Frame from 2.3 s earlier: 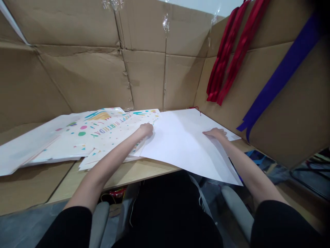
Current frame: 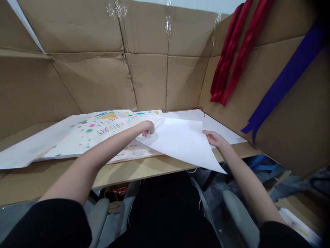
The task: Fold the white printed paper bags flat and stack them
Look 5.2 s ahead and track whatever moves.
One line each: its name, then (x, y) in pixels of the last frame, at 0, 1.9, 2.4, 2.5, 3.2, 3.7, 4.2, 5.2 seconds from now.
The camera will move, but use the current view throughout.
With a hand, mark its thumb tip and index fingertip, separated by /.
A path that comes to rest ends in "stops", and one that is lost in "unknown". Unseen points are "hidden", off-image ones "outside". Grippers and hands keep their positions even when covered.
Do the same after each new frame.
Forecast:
white Happy Birthday printed bag: (113, 130) (112, 132) (118, 131) (118, 130) (117, 132) (121, 133) stops
plain white paper sheet: (179, 140) hidden (184, 138) (184, 135) (183, 131) (183, 130) (181, 134) (189, 138)
left hand: (153, 135)/(151, 134) (156, 140)/(153, 142) (160, 135)/(158, 130) (164, 132)/(162, 130) (162, 124)/(164, 122) (163, 128)/(165, 126) (167, 126)/(168, 124) (171, 129)/(174, 128)

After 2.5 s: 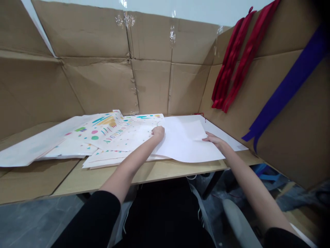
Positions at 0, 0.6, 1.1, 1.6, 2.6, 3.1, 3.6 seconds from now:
white Happy Birthday printed bag: (120, 132) (119, 134) (122, 136) (121, 135) (124, 135) (129, 139) (129, 139)
plain white paper sheet: (185, 140) (183, 136) (184, 136) (182, 139) (190, 144) (194, 148) (191, 148)
left hand: (165, 137)/(163, 134) (164, 129)/(165, 127) (164, 133)/(166, 131) (168, 130)/(169, 128) (172, 134)/(175, 133) (178, 133)/(180, 126) (176, 134)/(178, 132)
right hand: (202, 141)/(199, 133) (197, 136)/(194, 128) (195, 137)/(191, 130) (191, 137)/(189, 131) (200, 140)/(198, 133) (193, 140)/(191, 133) (188, 140)/(186, 135)

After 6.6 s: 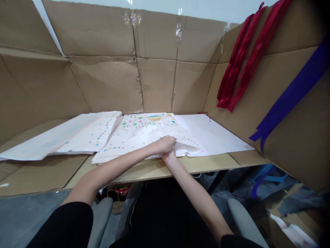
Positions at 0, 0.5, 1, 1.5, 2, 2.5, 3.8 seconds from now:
white Happy Birthday printed bag: (154, 132) (154, 132) (155, 131) (155, 132) (154, 133) (151, 134) (146, 134)
left hand: (173, 145)/(175, 143) (174, 143)/(173, 145) (165, 146)/(166, 139) (125, 152)/(126, 143) (119, 151)/(116, 141) (114, 154)/(111, 144) (100, 153)/(99, 148)

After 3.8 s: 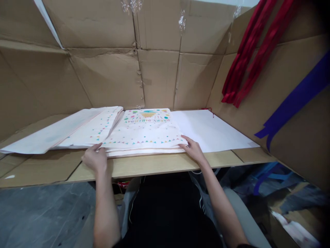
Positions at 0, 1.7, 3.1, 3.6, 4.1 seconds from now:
white Happy Birthday printed bag: (92, 127) (92, 127) (89, 119) (100, 119) (145, 109)
left hand: (101, 148)/(100, 143) (91, 138)/(91, 134) (96, 127)/(92, 124) (84, 119)/(90, 125) (131, 105)/(133, 107)
right hand: (181, 145)/(181, 136) (176, 150)/(177, 139) unknown

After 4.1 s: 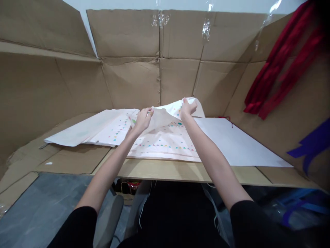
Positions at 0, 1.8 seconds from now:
white Happy Birthday printed bag: (166, 114) (175, 129)
left hand: (153, 110)/(153, 111) (171, 126)/(171, 124)

